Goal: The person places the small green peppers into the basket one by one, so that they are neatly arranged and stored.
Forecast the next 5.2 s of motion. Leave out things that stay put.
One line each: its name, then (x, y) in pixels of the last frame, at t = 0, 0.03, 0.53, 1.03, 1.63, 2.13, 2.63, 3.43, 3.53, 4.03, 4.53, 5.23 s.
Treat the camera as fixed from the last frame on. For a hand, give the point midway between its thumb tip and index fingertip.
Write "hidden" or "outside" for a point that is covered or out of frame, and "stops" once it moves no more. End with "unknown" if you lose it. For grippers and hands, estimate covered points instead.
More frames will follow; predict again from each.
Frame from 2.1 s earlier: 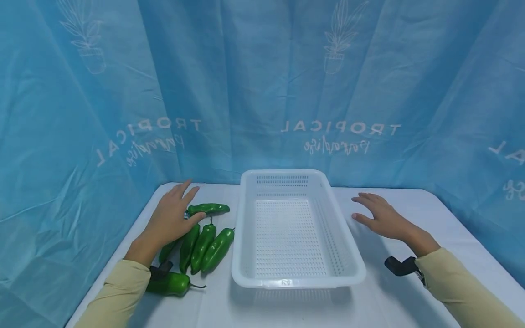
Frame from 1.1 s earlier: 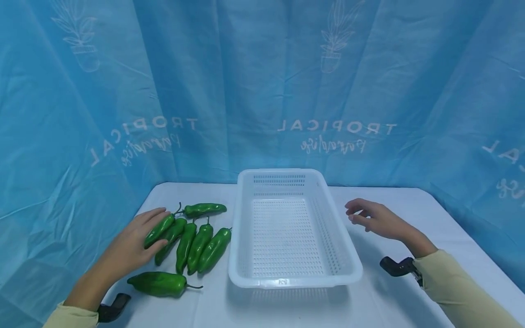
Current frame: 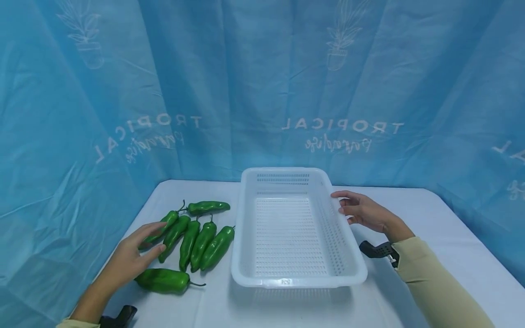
large green pepper: (163, 281) (163, 281) (163, 281) (163, 281) (161, 285) (156, 282) (157, 280) (157, 270) (157, 263) (160, 252) (154, 234) (183, 209)
left hand: (167, 234) (167, 234) (167, 243) (158, 259) (161, 264) (161, 262) (161, 263) (160, 255) (158, 249) (160, 239) (157, 224) (187, 202)

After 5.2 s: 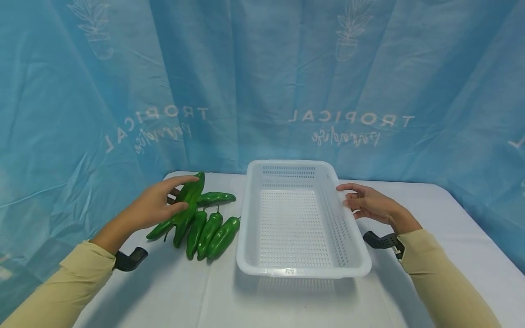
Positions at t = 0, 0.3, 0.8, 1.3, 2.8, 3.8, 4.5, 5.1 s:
large green pepper: (189, 200) (202, 193) (234, 190) (273, 201) (303, 223) (308, 244) (308, 257) (309, 259)
left hand: (194, 193) (209, 188) (243, 187) (284, 198) (314, 222) (319, 246) (320, 260) (320, 264)

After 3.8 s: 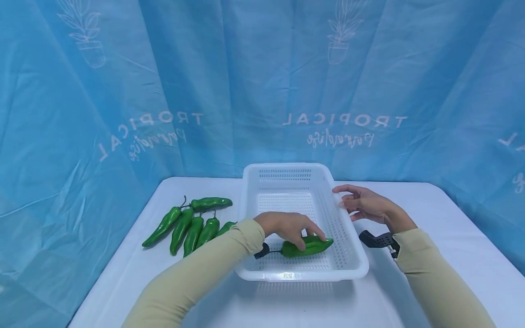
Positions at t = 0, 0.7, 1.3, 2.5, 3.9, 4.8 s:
large green pepper: (305, 247) (306, 260) (307, 262) (304, 257) stops
left hand: (316, 249) (318, 263) (318, 267) (281, 219) (178, 231) (168, 222)

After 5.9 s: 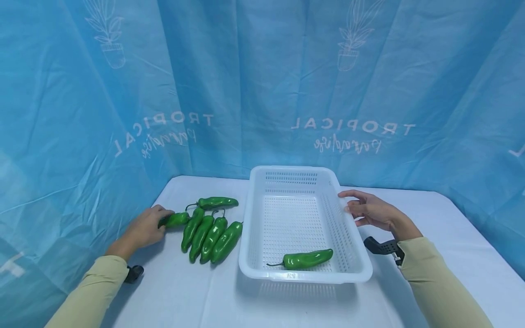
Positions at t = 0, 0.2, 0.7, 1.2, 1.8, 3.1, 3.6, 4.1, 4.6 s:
green pepper: (171, 220) (170, 226) (167, 227) (170, 232) (170, 234) (185, 209) (214, 203) (228, 200) (251, 201)
left hand: (170, 221) (169, 223) (168, 217) (173, 221) (176, 224) (189, 206) (221, 205) (236, 204) (258, 203)

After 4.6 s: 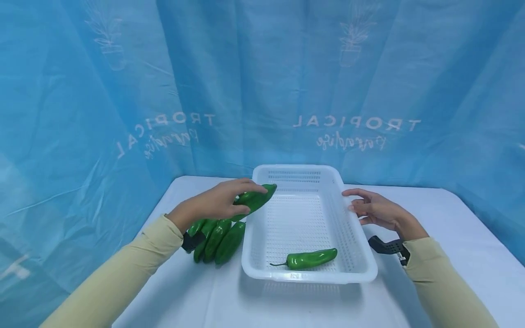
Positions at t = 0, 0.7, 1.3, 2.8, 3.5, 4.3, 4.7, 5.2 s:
green pepper: (253, 200) (281, 205) (297, 211) (312, 224) (310, 235) (309, 237) (312, 244) (313, 248)
left hand: (260, 202) (289, 208) (304, 212) (321, 227) (319, 236) (313, 236) (316, 243) (317, 248)

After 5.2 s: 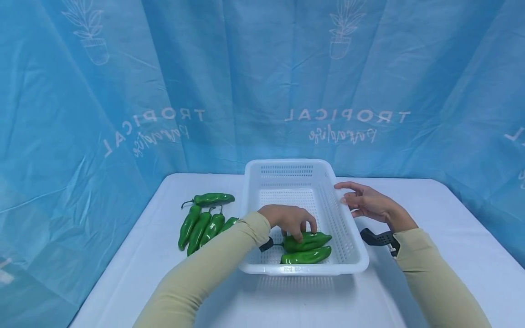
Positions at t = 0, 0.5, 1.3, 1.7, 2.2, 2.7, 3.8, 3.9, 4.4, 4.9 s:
green pepper: (213, 199) (213, 199) (213, 199) (213, 199) (213, 199) (217, 195) (212, 190) stops
left hand: (310, 241) (310, 244) (282, 201) (232, 185) (216, 197) (213, 202) (210, 197) (210, 196) (212, 195) (214, 194)

